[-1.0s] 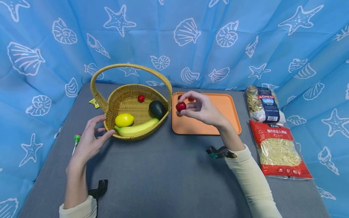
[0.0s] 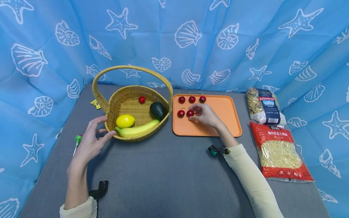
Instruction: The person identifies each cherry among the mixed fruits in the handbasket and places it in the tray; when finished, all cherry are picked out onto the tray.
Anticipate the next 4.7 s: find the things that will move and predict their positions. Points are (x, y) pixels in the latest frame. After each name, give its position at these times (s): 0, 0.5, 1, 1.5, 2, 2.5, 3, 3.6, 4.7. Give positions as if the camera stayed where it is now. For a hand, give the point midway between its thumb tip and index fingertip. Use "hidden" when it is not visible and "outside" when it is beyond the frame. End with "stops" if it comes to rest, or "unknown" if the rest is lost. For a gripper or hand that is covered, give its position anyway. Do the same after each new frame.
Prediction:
dark red cherry: (142, 100) (142, 100) (142, 100) (142, 100) (139, 100) (136, 100) (131, 99) (152, 112) (201, 113)
right hand: (193, 114) (194, 109) (171, 113) (140, 103) (137, 98) (135, 101) (133, 101) (152, 115) (201, 114)

